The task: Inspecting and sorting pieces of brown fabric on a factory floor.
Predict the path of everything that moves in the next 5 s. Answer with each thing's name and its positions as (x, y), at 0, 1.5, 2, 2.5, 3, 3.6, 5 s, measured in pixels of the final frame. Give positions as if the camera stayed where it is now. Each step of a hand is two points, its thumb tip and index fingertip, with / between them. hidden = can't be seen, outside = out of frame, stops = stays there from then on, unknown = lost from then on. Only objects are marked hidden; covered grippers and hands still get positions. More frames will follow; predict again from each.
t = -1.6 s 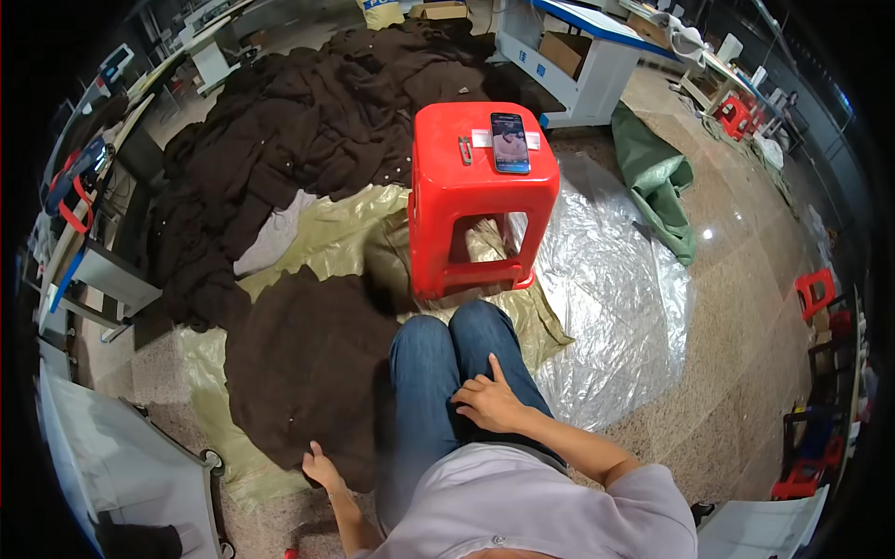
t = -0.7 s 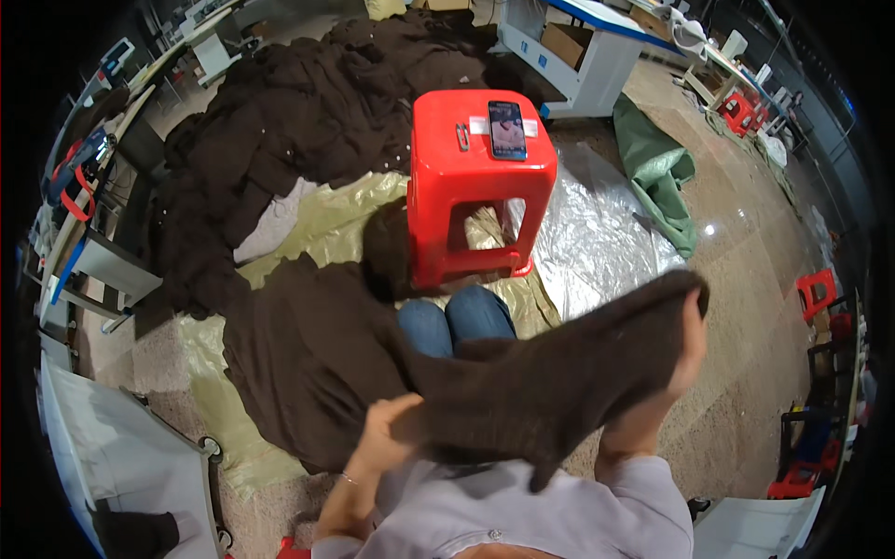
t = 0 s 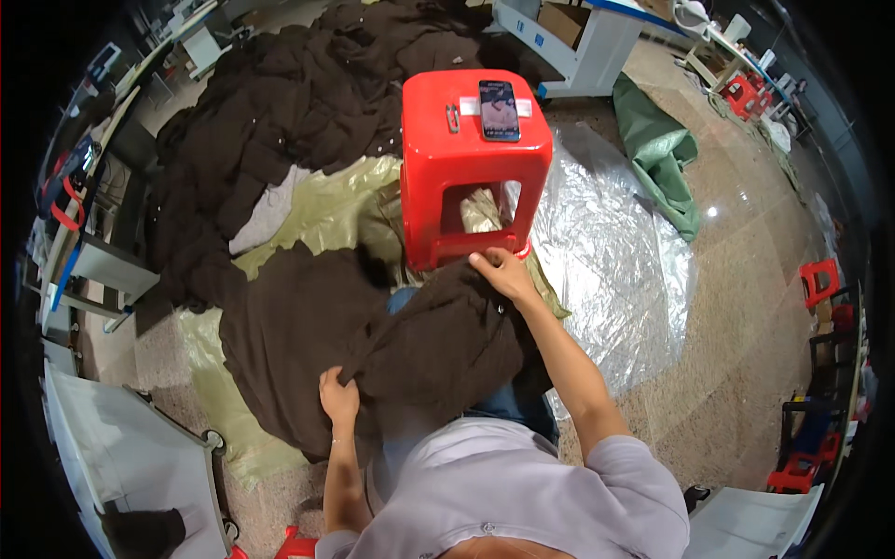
dark brown buttoned garment: (434, 349) (454, 367) (451, 363) (454, 356) (454, 354) (448, 362) (451, 362)
left hand: (347, 379)/(341, 369) (444, 369)/(449, 356) (429, 369)/(431, 357) (425, 348)/(424, 340) (429, 367)/(430, 361) (421, 370)/(419, 356) (427, 364)/(425, 360)
right hand: (474, 256)/(488, 255) (469, 366)/(460, 356) (454, 375)/(444, 360) (431, 388)/(422, 376) (445, 391)/(438, 372) (439, 367)/(437, 352) (434, 371)/(430, 349)

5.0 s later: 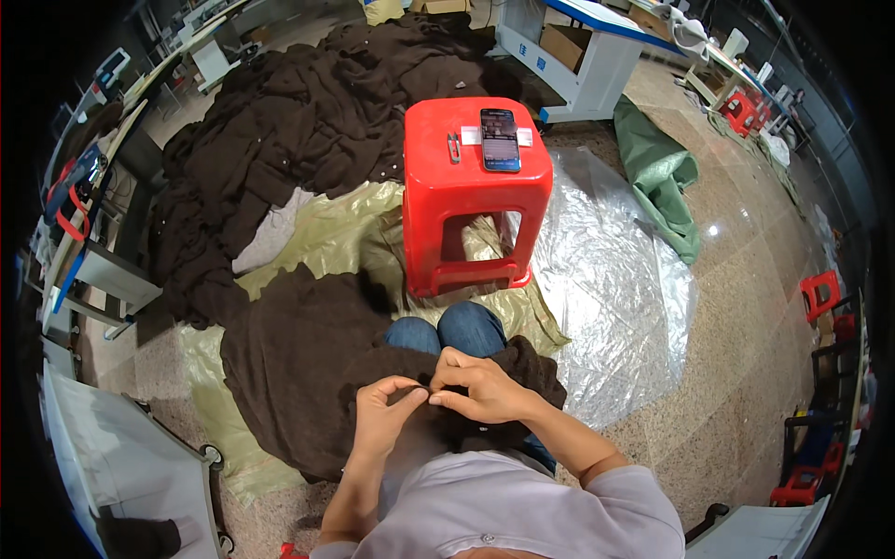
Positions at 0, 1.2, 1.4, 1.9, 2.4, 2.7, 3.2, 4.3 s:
dark brown buttoned garment: (450, 394) (447, 394) (447, 394) (446, 391) (438, 400) (444, 392) (424, 402) (446, 389)
left hand: (426, 395)/(425, 391) (419, 395)/(418, 384) (421, 401)/(419, 391) (410, 396)/(414, 377) (386, 391)/(388, 380) (384, 356)/(395, 357) (421, 358)/(428, 358) (417, 381)/(416, 375)
right hand: (434, 403)/(431, 380) (430, 400)/(432, 390) (434, 394)/(434, 384) (425, 404)/(428, 396) (486, 369)/(486, 359) (523, 337)/(514, 324) (455, 378)/(438, 375) (441, 394)/(440, 381)

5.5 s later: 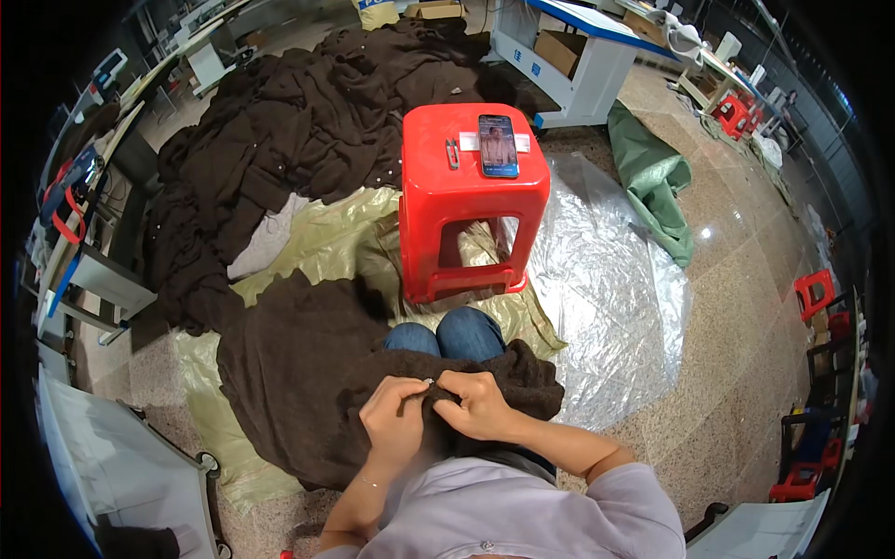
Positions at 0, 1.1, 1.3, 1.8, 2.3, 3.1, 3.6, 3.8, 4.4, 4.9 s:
dark brown buttoned garment: (447, 391) (446, 396) (444, 399) (421, 403) (420, 403) (418, 395) (421, 389) (422, 388) (442, 396) (487, 383)
left hand: (418, 388)/(420, 384) (423, 400)/(418, 386) (425, 398)/(420, 387) (429, 401)/(420, 393) (423, 406)/(415, 399) (426, 405)/(417, 402) (427, 399)/(425, 399) (428, 397)/(424, 389) (379, 388)/(377, 390) (496, 387)/(496, 375)
right hand: (439, 402)/(445, 395) (449, 405)/(448, 395) (449, 410)/(444, 395) (445, 415)/(455, 405) (447, 405)/(438, 394) (442, 414)/(448, 402) (447, 412)/(445, 398) (454, 398)/(447, 381) (555, 350)/(539, 332) (626, 353)/(616, 331)

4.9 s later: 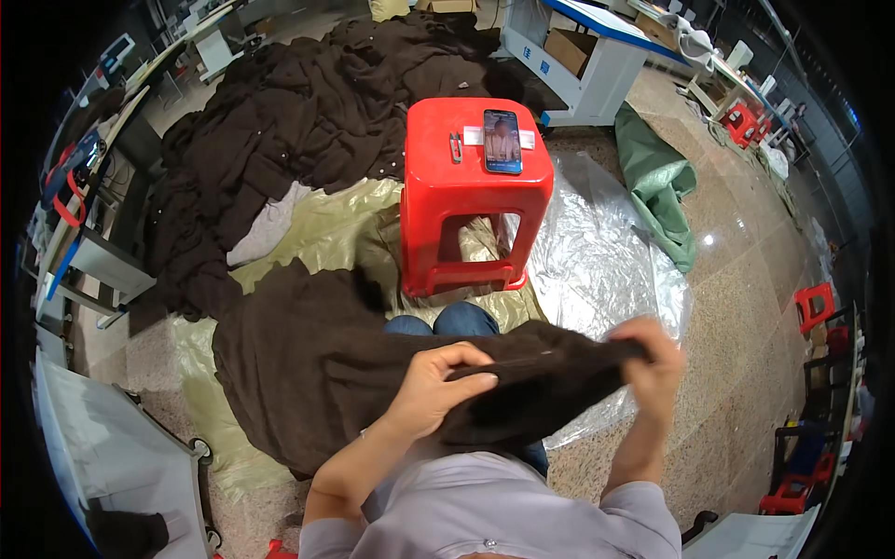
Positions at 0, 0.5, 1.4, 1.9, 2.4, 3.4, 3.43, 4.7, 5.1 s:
dark brown buttoned garment: (482, 380) (442, 373) (442, 370) (438, 376) (439, 374) (438, 372) (438, 373) (424, 371) (424, 376)
left hand: (491, 385)/(492, 373) (427, 399)/(429, 388) (417, 371)/(418, 360) (415, 383)/(412, 371) (418, 392)/(425, 384) (421, 397)/(417, 387) (423, 398)/(418, 388) (424, 388)/(425, 370) (410, 385)/(422, 379)
right hand: (626, 357)/(616, 334) (447, 413)/(428, 404) (443, 417)/(424, 400) (459, 403)/(445, 390) (442, 402)/(434, 394) (446, 398)/(430, 378) (446, 400)/(432, 380) (451, 389)/(443, 367) (448, 394)/(440, 373)

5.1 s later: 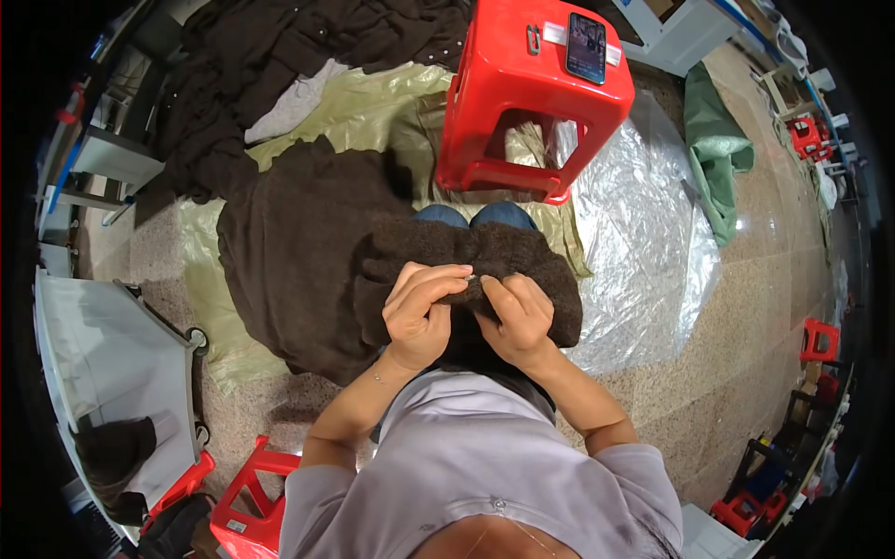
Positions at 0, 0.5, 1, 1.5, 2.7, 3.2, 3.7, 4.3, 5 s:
dark brown buttoned garment: (461, 277) (459, 272) (459, 285) (472, 281) (479, 276) stops
left hand: (442, 286)/(460, 280) (453, 278)/(454, 264) (381, 268)/(379, 261) (423, 282)/(425, 266) (435, 267)/(446, 260) (460, 297)/(460, 288) (446, 294)/(454, 291) (440, 289)/(446, 288) (451, 304)/(447, 294)
right hand: (483, 302)/(483, 277) (483, 296)/(479, 277) (535, 303)/(523, 277) (511, 310)/(495, 298) (462, 333)/(447, 319) (474, 328)/(472, 308) (475, 318)/(470, 304) (473, 317)/(464, 301) (474, 316)/(464, 290)

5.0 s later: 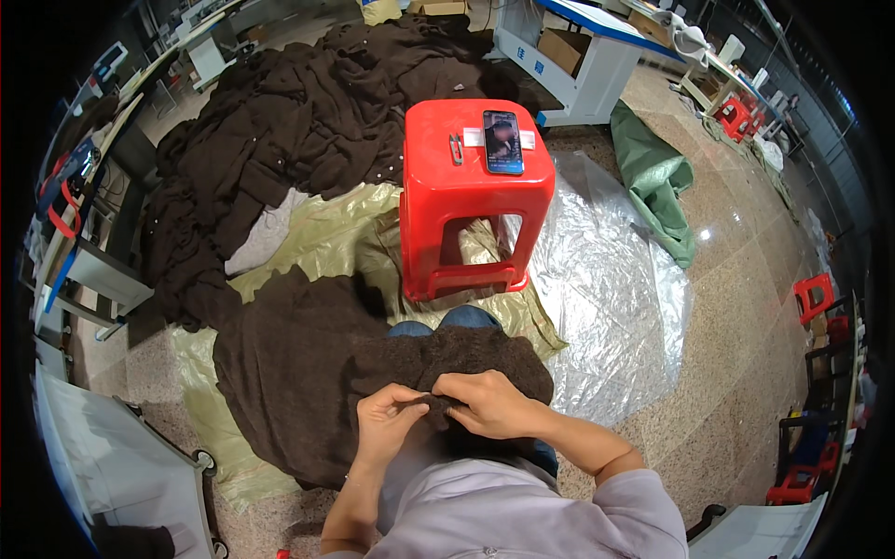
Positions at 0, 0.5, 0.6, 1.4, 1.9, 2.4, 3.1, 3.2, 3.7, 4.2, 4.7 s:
dark brown buttoned garment: (445, 377) (445, 379) (444, 379) (444, 379) (442, 382) (444, 420) (321, 72) (336, 57) hidden hidden hidden
dark brown buttoned garment: (291, 370) (291, 370) (291, 370) (291, 370) (291, 370) (291, 370) (291, 370) (291, 370) (291, 370) (273, 379) (260, 413)
left hand: (429, 406)/(423, 398) (432, 415)/(427, 408) (431, 412)/(425, 405) (422, 400)/(419, 395) (414, 423)/(412, 413) (441, 448)/(447, 385) outside outside (344, 378)/(321, 357) (342, 400)/(341, 396) (322, 359)/(312, 339)
right hand: (450, 411)/(436, 392) (453, 422)/(445, 408) (451, 423)/(443, 407) (439, 414)/(451, 403) (446, 413)/(432, 380) (456, 466)/(421, 444) (474, 366)/(478, 333) (470, 370)/(472, 339) (455, 386)/(450, 373) (451, 381)/(445, 364) (368, 364)/(365, 358)

